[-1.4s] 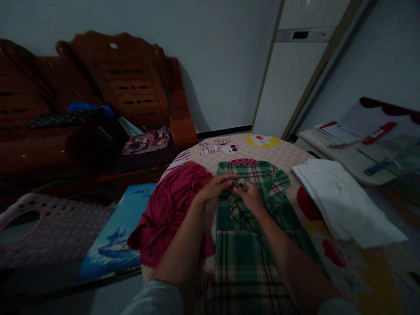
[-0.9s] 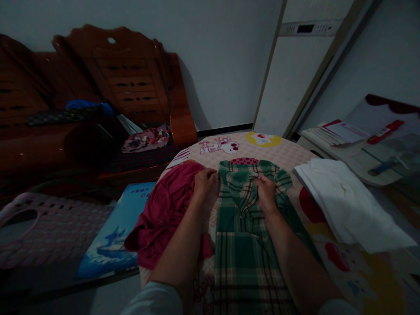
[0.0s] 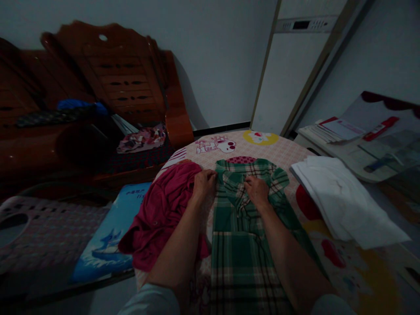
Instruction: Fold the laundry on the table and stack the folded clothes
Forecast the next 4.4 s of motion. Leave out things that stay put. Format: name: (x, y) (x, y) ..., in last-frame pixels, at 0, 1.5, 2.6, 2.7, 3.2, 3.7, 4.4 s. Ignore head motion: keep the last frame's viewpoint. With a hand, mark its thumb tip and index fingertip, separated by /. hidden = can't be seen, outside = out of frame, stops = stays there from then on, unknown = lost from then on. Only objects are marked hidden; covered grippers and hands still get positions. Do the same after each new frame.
left hand: (214, 176)/(219, 175) (238, 186)/(241, 183) (224, 178)/(229, 175) (217, 175)/(222, 171) (214, 166)/(218, 165) (218, 166)/(224, 166) (218, 164)/(215, 164)
right hand: (246, 182)/(244, 181) (246, 185)/(245, 179) (255, 177)/(255, 183) stops

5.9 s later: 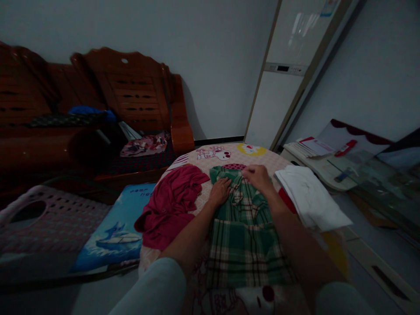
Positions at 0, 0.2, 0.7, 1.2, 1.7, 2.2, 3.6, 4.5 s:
left hand: (230, 188)/(231, 181) (230, 187)/(232, 181) (241, 192)/(237, 180) (244, 193)/(240, 181) (250, 201)/(251, 196) (251, 204)/(257, 198) (238, 184)/(243, 177) (232, 177)/(236, 174)
right hand: (241, 171)/(242, 175) (233, 204)/(235, 203) (242, 210)/(244, 214) (264, 202)/(266, 206) (258, 197)/(254, 198) (271, 192)/(268, 186) (263, 178)/(259, 176) (261, 164)/(257, 163)

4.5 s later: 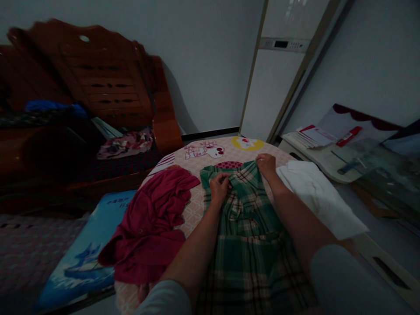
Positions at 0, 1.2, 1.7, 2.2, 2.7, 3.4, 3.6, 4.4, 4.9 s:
right hand: (259, 161)/(255, 160) (250, 193)/(244, 187) (287, 230)/(281, 227) (281, 233)/(279, 235) (282, 230)/(274, 219) (279, 231)/(274, 225) (272, 231)/(265, 223) (275, 237)/(269, 232) (268, 234)/(269, 229)

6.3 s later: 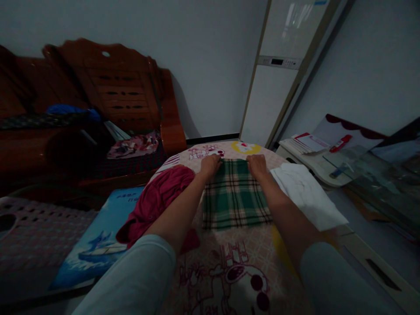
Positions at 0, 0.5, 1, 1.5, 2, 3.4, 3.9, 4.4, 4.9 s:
green plaid shirt: (234, 192) (234, 196) (235, 196) (236, 196) (237, 218) (237, 219) (240, 233) (239, 235) (240, 236)
left hand: (221, 163)/(220, 160) (230, 194)/(231, 183) (216, 233)/(223, 224) (206, 228)/(221, 220) unknown
right hand: (249, 162)/(248, 162) (241, 189)/(239, 181) (264, 222)/(254, 213) (266, 218)/(257, 214) (270, 240)/(264, 242) (264, 185)/(258, 183) (276, 229)/(268, 225) (279, 237)/(269, 233) (264, 229)/(260, 228)

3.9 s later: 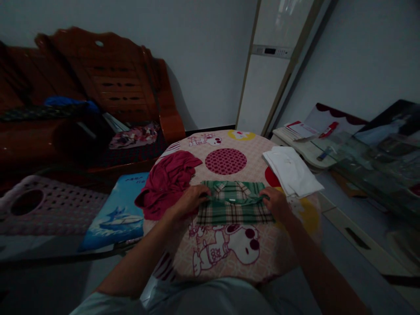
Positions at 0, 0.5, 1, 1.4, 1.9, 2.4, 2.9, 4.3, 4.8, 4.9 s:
left hand: (206, 197)/(210, 196) (207, 203)/(210, 202) (218, 195)/(220, 195) (224, 206)/(227, 191) stops
right hand: (265, 198)/(259, 195) (267, 203)/(260, 201) (255, 196)/(252, 197) (241, 200)/(237, 188) (241, 200)/(237, 188) (238, 203)/(236, 188) unknown

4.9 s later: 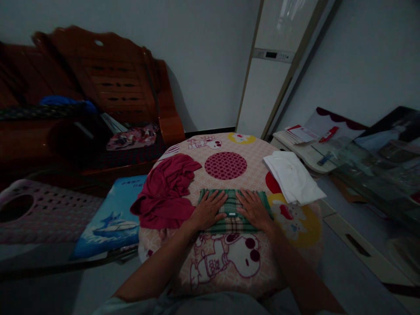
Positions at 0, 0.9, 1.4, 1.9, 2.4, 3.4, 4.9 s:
green plaid shirt: (234, 210) (234, 209) (234, 210) (234, 209) (275, 179) (296, 178) (296, 178)
left hand: (226, 216)/(229, 197) (201, 194)/(205, 189) (205, 194)/(201, 194) (205, 195)/(200, 195) (247, 152)/(249, 151) unknown
right hand: (238, 209)/(236, 194) (262, 195)/(258, 191) (259, 197)/(260, 195) (260, 197)/(262, 197) (303, 188)/(308, 191) (250, 189)/(249, 181) (243, 192)/(241, 187)

